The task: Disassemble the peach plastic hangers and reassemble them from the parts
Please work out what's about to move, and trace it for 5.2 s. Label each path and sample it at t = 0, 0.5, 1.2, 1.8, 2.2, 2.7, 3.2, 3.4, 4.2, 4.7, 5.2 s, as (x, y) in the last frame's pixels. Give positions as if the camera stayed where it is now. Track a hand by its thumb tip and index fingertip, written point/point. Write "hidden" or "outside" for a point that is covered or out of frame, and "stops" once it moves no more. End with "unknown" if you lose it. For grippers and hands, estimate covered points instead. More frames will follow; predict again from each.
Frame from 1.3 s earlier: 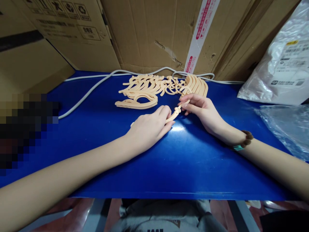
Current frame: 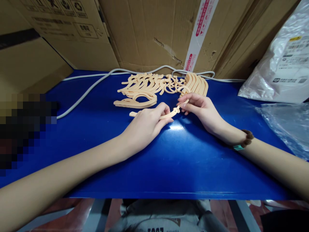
peach hanger arm: (164, 117) (163, 117) (163, 114) (168, 113) (170, 114) stops
peach hanger hook: (185, 103) (185, 102) (185, 103) (184, 105) (184, 105) (183, 104) (184, 106) (183, 105) (181, 107) stops
right hand: (179, 105)/(178, 101) (180, 105)/(180, 101) (181, 105)/(181, 100) (179, 107)/(176, 102) (182, 101)/(183, 98) (181, 106)/(181, 103) (183, 100)/(179, 100) (183, 100)/(179, 96) (182, 104)/(181, 103) (181, 104)/(177, 103) (180, 106)/(178, 110)

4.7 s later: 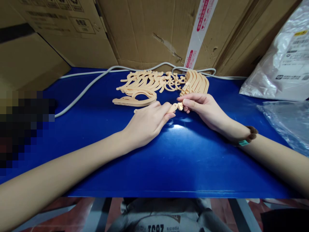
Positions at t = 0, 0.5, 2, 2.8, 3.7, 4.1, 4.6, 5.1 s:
peach hanger arm: (172, 109) (172, 111) (172, 115) (173, 116) (157, 126) (153, 129) stops
peach hanger hook: (182, 105) (181, 107) (186, 106) (186, 108) (171, 88) (168, 89) (168, 92) (169, 92)
peach hanger arm: (207, 83) (207, 83) (207, 83) (207, 83) (212, 78) (213, 89) (212, 113) (191, 115)
right hand: (182, 102)/(178, 100) (181, 103)/(178, 107) (178, 108)/(181, 111) (175, 112)/(182, 114) (214, 81)/(209, 78) (212, 86)/(217, 81) (208, 114)/(203, 103) (192, 118)/(189, 119)

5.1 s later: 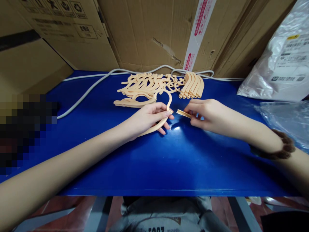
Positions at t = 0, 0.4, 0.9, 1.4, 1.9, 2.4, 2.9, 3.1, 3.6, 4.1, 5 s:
peach hanger arm: (153, 130) (152, 130) (152, 128) (152, 128) (148, 130) (148, 130) (152, 128) (155, 126) (157, 125) (160, 124) (144, 117)
peach hanger hook: (168, 93) (168, 93) (170, 94) (171, 96) (172, 96) (170, 92) (168, 90) (170, 91) (170, 91) (172, 93) (176, 90)
peach hanger arm: (189, 116) (180, 113) (180, 115) (179, 119) (179, 117) (178, 116) (177, 117) (176, 119) (175, 118) (175, 118) (189, 99)
left hand: (171, 113)/(172, 114) (171, 112)/(171, 114) (170, 109)/(172, 116) (172, 111)/(176, 116) (172, 111)/(175, 115) (171, 112)/(173, 114) (170, 112)/(173, 116) (171, 113)/(174, 117) (169, 111)/(174, 116) (170, 112)/(171, 124) (168, 115)/(164, 115)
right hand: (191, 118)/(187, 119) (183, 112)/(184, 120) (178, 118)/(183, 125) (177, 122)/(185, 122) (176, 120)/(184, 118) (176, 120)/(182, 118) (176, 121)/(182, 121) (176, 122)/(182, 122) (176, 120)/(183, 124) (175, 120)/(182, 125) (182, 115)/(180, 114)

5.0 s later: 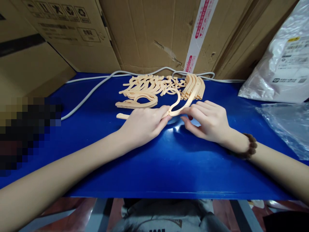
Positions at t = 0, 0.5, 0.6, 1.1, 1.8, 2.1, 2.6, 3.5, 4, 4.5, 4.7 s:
peach hanger arm: (145, 119) (150, 123) (149, 123) (153, 123) (177, 129) (176, 125) (177, 126) (175, 125) (171, 125) stops
peach hanger hook: (177, 92) (177, 98) (177, 98) (173, 101) (173, 104) (177, 111) stops
peach hanger arm: (190, 101) (184, 98) (183, 98) (179, 100) (178, 100) (177, 106) (177, 107) stops
thin peach hanger extension piece: (129, 84) (129, 84) (129, 84) (129, 84) (129, 84) (129, 84) (129, 84) (129, 84) (131, 84) (121, 87) (123, 89)
left hand: (169, 116)/(165, 117) (173, 123)/(171, 120) (173, 124)/(172, 121) (174, 128)/(170, 123) (178, 131)/(178, 126) (177, 128)/(176, 124) (173, 127)/(175, 125) (135, 79)/(131, 78) (134, 79)/(129, 81) (137, 84)/(126, 79) (135, 85)/(128, 81)
right hand: (183, 117)/(181, 115) (182, 117)/(178, 114) (181, 117)/(178, 114) (179, 115)/(178, 112) (187, 112)/(183, 110) (189, 110)/(187, 108) (186, 109)/(184, 108) (177, 120)/(175, 117) (173, 127)/(175, 124) stops

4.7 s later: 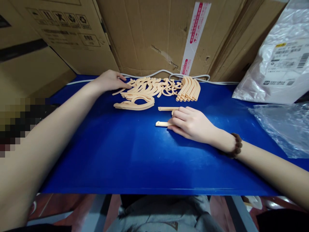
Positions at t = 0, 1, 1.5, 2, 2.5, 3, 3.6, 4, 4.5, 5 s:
peach hanger arm: (167, 124) (167, 122) (168, 121) (174, 119) (170, 118) (169, 119) (169, 119) (169, 119) (172, 120) (169, 120)
peach hanger hook: (173, 113) (173, 109) (177, 108) (180, 104) (181, 103) (181, 103) (180, 104) (180, 104) (180, 106) (179, 103)
peach hanger arm: (171, 109) (176, 105) (180, 104) (183, 100) (184, 98) (184, 97) (183, 99) (183, 100) (184, 104) (183, 98)
thin peach hanger extension piece: (121, 91) (156, 101) (161, 108) (161, 111) (161, 113) (157, 116) (158, 119) stops
left hand: (134, 87)/(126, 83) (158, 104)/(154, 109) (161, 110)/(158, 116) (161, 112)/(157, 119) (160, 114)/(156, 121) (164, 120)/(154, 124) (165, 121)/(154, 118) (166, 122)/(154, 121) (166, 123)/(155, 125) (165, 125)/(154, 121)
right hand: (169, 126)/(172, 124) (168, 125)/(172, 123) (171, 124)/(172, 122) (173, 122)/(170, 118) (173, 120)/(167, 114) (173, 120)/(167, 113) (173, 121)/(167, 114) (173, 121)/(167, 115) (174, 120)/(169, 117) (172, 123)/(166, 116)

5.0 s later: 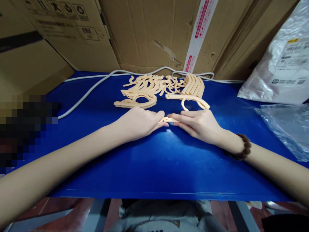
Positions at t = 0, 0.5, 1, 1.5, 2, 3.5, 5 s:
peach hanger arm: (187, 97) (188, 95) (188, 97) (187, 98) (184, 103) (184, 100) (184, 100)
left hand: (168, 125)/(156, 121) (168, 127)/(155, 122) (168, 122)/(154, 116) (168, 121)/(155, 118) (168, 122)/(155, 119) (163, 124)/(153, 123) (160, 120)/(152, 121)

